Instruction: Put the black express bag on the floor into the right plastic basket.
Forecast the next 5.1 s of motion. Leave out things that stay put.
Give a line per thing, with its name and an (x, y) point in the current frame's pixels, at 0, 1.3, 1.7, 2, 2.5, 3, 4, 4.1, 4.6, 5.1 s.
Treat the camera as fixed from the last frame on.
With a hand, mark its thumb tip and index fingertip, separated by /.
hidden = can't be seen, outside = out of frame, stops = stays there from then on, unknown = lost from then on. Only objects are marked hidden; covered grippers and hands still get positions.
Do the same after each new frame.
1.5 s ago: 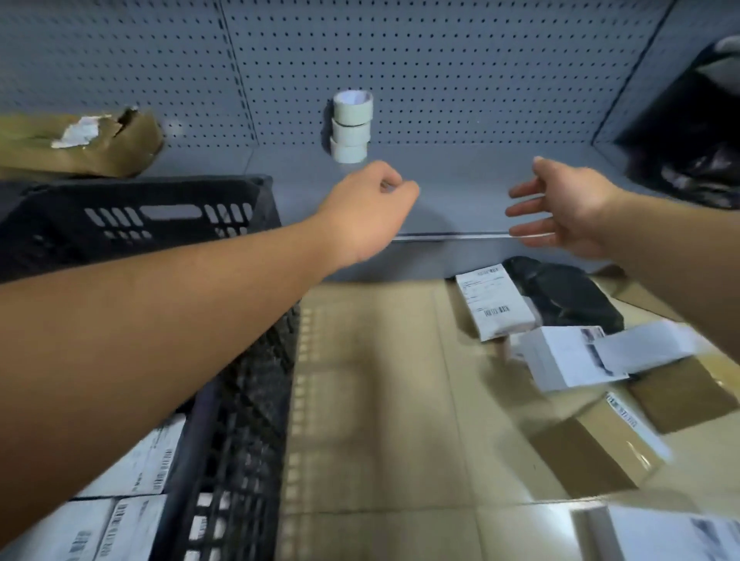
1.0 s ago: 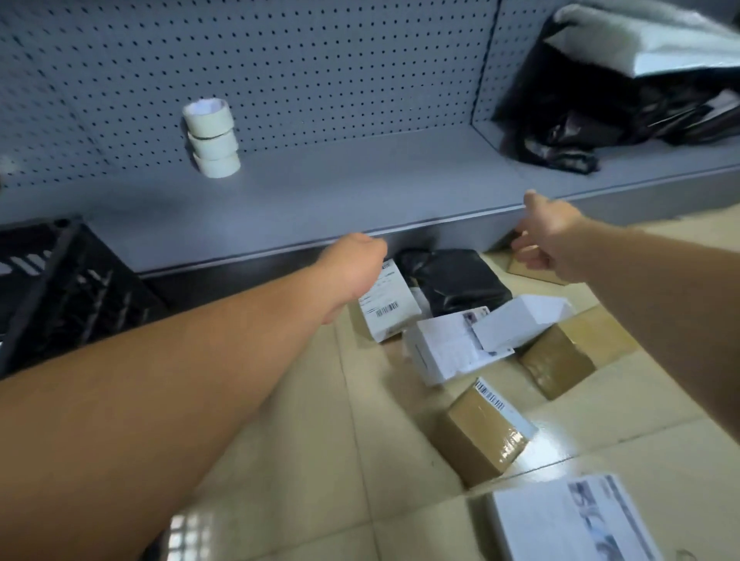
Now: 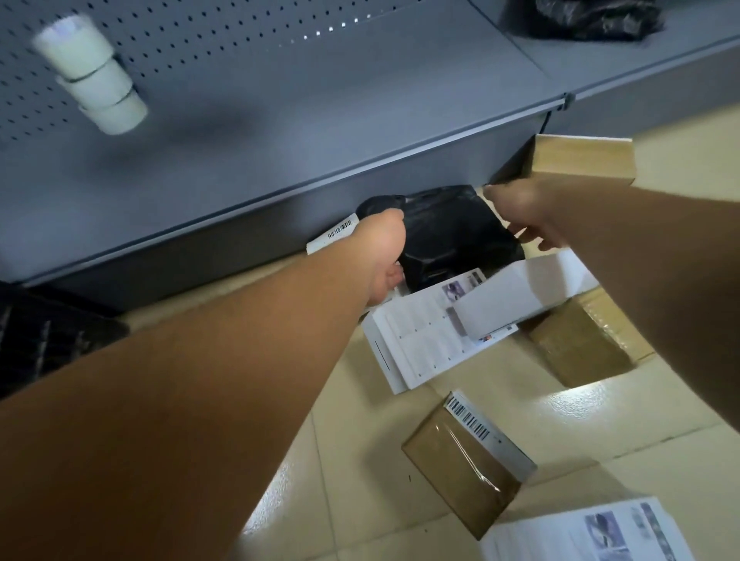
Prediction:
black express bag with label: (445, 235) (196, 160) outside outside outside outside outside outside outside outside
left hand: (401, 220)/(404, 238) outside/(88, 169) outside outside outside outside outside outside outside outside
right hand: (494, 187)/(504, 213) (329, 62)/(317, 155) outside/(40, 205) outside outside outside outside outside outside outside

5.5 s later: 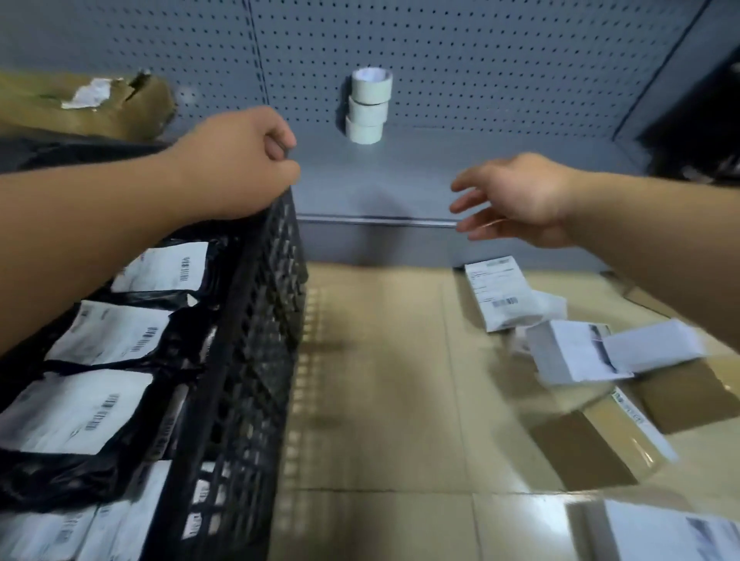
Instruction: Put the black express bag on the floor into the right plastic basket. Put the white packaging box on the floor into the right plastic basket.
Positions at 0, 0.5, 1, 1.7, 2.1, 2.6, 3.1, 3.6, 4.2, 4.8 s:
white packaging box with printed photos: (572, 352) (572, 352) (572, 352) (578, 350) (563, 322) (511, 227) (336, 146) (133, 140) (135, 227) (159, 250)
left hand: (295, 162)/(295, 149) (522, 285)/(502, 272) (565, 329)/(547, 330) (573, 317)/(582, 331) (570, 280)/(570, 308) (500, 183)/(487, 193) (250, 102)/(253, 108) (32, 122)/(61, 111) (73, 236)/(70, 212) (114, 277)/(124, 241)
right hand: (458, 179)/(453, 194) (641, 241)/(634, 271) (645, 274)/(643, 294) (597, 283)/(611, 323) (609, 248)/(606, 286) (596, 175)/(565, 220) (429, 128)/(401, 152) (192, 116)/(180, 132) (170, 209)/(164, 216) (182, 250)/(185, 248)

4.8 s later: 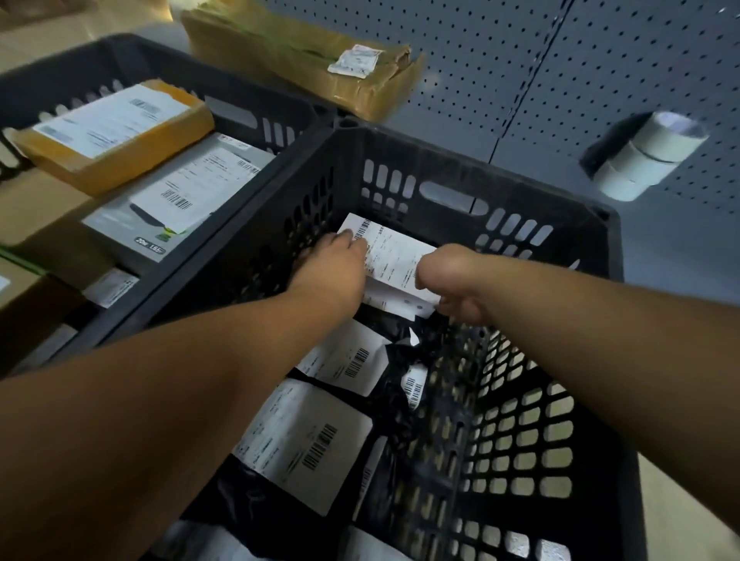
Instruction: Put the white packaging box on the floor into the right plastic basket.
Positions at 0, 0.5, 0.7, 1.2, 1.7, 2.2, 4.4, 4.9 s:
white packaging box with printed photos: (391, 264) (393, 265) (420, 270) stops
left hand: (342, 279)/(357, 240) (345, 284)/(355, 232) (387, 254)/(381, 214) (673, 213)/(662, 171) outside outside outside outside
right hand: (424, 279)/(420, 274) (439, 268)/(447, 262) (486, 235)/(483, 241) outside outside outside outside outside

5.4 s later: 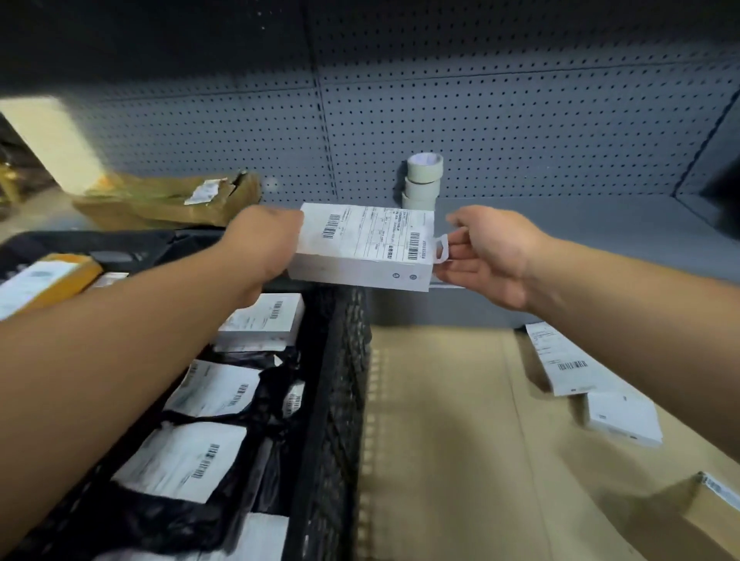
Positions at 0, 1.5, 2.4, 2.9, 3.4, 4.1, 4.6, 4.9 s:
white packaging box with printed photos: (363, 246) (241, 359) stops
left hand: (295, 213)/(292, 232) (190, 373)/(191, 359) (225, 309)/(224, 302) (376, 240)/(376, 225) (610, 373)/(603, 348) outside outside outside
right hand: (449, 224)/(432, 233) (243, 383)/(261, 373) (248, 283)/(253, 284) (440, 246)/(438, 251) (659, 384)/(662, 395) outside outside outside

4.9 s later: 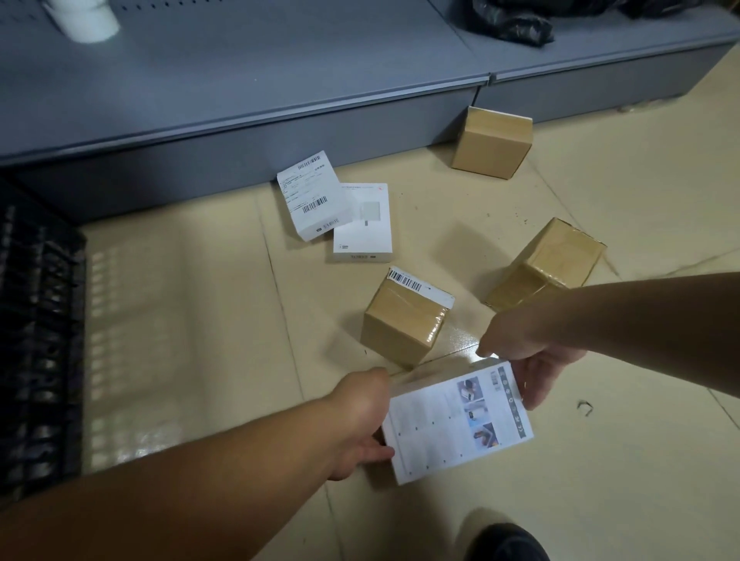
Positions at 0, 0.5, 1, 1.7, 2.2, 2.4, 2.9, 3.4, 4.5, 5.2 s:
white packaging box with printed photos: (456, 421) (335, 427) (184, 288) outside outside outside outside outside outside outside
left hand: (383, 376)/(398, 396) (254, 346)/(260, 387) (77, 260)/(76, 267) outside outside outside outside outside outside outside
right hand: (491, 359)/(502, 380) (390, 398)/(393, 416) (245, 242)/(255, 256) (90, 82)/(26, 88) outside outside outside outside outside (79, 5)/(125, 83)

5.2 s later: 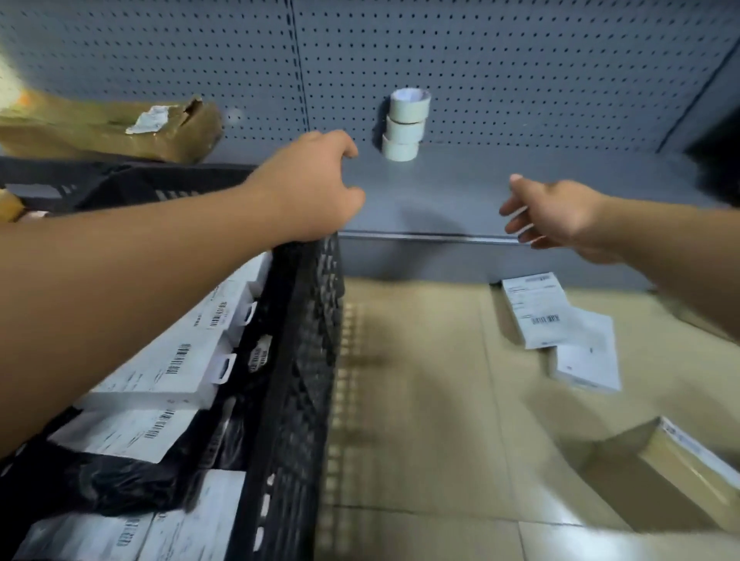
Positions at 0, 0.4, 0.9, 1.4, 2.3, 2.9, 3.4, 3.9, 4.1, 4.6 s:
small white box with shipping label: (539, 310) (539, 310) (539, 310) (539, 310) (523, 289) (462, 237) (367, 199) (225, 230) (188, 268) (127, 390)
left hand: (355, 190)/(351, 151) (486, 276)/(476, 244) (539, 323)/(529, 326) (542, 306)/(526, 313) (514, 298)/(517, 293) (415, 219)/(415, 224) (297, 177)/(301, 177) (160, 222)/(159, 226) (132, 260)/(133, 269) (62, 375)/(52, 382)
right hand: (511, 177)/(500, 219) (655, 246)/(642, 282) (650, 299)/(641, 326) (604, 283)/(583, 305) (576, 293)/(569, 281) (533, 223)/(522, 224) (438, 188)/(431, 192) (276, 209)/(271, 206) (230, 245)/(229, 239) (155, 368)/(164, 344)

